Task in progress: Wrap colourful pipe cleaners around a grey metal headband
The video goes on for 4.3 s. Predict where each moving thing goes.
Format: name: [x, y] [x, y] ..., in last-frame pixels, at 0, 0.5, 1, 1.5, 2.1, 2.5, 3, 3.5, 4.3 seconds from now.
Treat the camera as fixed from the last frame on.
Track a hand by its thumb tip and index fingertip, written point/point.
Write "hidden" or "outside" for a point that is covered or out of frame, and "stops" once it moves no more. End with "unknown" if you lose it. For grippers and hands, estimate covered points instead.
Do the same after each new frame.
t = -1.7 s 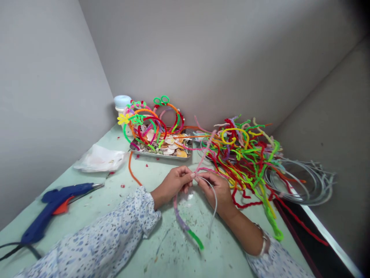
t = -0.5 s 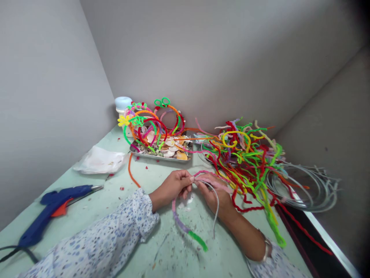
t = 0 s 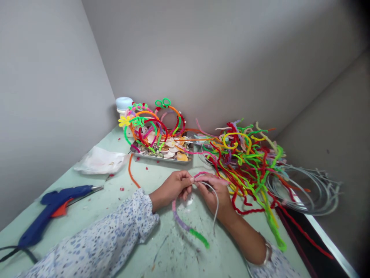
light pink pipe cleaner: [211, 180] [208, 184] [204, 201] [202, 209] [201, 213] [207, 203] [207, 206] [211, 207] [199, 186]

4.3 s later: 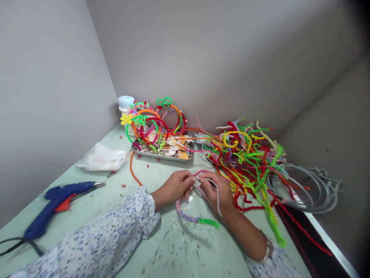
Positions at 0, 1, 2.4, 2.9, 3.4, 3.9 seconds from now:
grey headband partly wrapped in coloured pipe cleaners: [190, 181] [191, 181] [191, 182] [189, 183] [189, 183] [185, 173]
left hand: [198, 177]/[193, 185] [198, 178]/[193, 185] [197, 177]/[193, 182] [198, 179]/[193, 183] [198, 180]/[193, 183] [191, 167]/[188, 171]

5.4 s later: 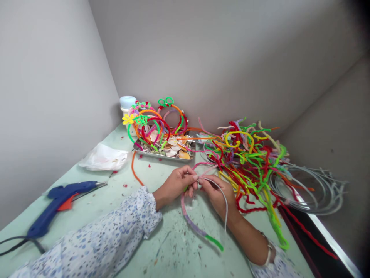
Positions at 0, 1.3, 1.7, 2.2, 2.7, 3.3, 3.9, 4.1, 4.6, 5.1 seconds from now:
grey headband partly wrapped in coloured pipe cleaners: [194, 181] [191, 183] [191, 184] [190, 185] [189, 186] [188, 187] [193, 181] stops
light pink pipe cleaner: [209, 178] [208, 162] [205, 166] [194, 174] [190, 178] [193, 187] [207, 206] [207, 208] [202, 207] [201, 206]
right hand: [201, 180]/[199, 180] [201, 182]/[201, 183] [201, 183]/[200, 183] [200, 183]/[199, 182] [201, 185]/[199, 185] [199, 188]/[198, 187] [203, 179]/[200, 181] [201, 179]/[199, 183] stops

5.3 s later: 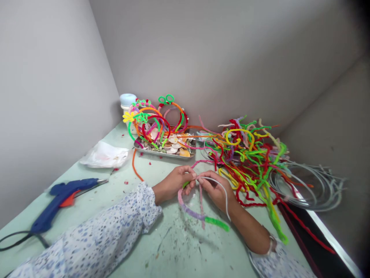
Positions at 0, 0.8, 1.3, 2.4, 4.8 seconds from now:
grey headband partly wrapped in coloured pipe cleaners: [191, 180] [190, 181] [190, 181] [193, 177] [203, 173]
light pink pipe cleaner: [201, 202] [201, 203] [202, 204] [202, 192] [214, 155]
right hand: [200, 179]/[198, 179] [201, 180]/[197, 179] [202, 180]/[197, 179] [202, 176]/[198, 180] [210, 171]/[210, 174]

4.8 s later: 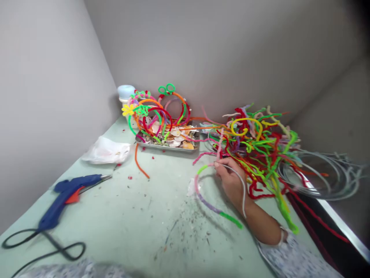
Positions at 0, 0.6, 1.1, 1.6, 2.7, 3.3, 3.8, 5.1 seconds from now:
grey headband partly wrapped in coloured pipe cleaners: [209, 165] [208, 165] [203, 168] [199, 169] [196, 175] stops
light pink pipe cleaner: [220, 147] [220, 146] [210, 148] [209, 151] [208, 155] [211, 163] [217, 177] [211, 191]
right hand: [217, 163]/[216, 166] [217, 163]/[215, 166] [209, 167]/[207, 168] [205, 169]/[205, 169] [207, 173]/[206, 172] [207, 173]/[206, 172] [209, 168]/[206, 170] [207, 172]/[206, 174]

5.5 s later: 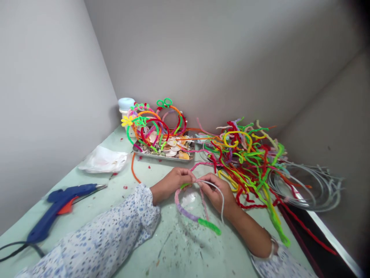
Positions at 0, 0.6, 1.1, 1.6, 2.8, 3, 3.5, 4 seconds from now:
light pink pipe cleaner: [203, 201] [203, 203] [202, 200] [197, 176] [200, 181] [201, 181] [198, 178] [197, 179]
left hand: [197, 180]/[196, 184] [198, 180]/[194, 184] [197, 181]/[193, 185] [195, 172]/[192, 176] [199, 176]/[194, 180] stops
right hand: [200, 183]/[199, 183] [200, 184]/[198, 183] [201, 185]/[197, 183] [200, 182]/[198, 185] [206, 178]/[206, 180] [204, 178]/[205, 178] [204, 179]/[202, 180] [202, 181]/[199, 178]

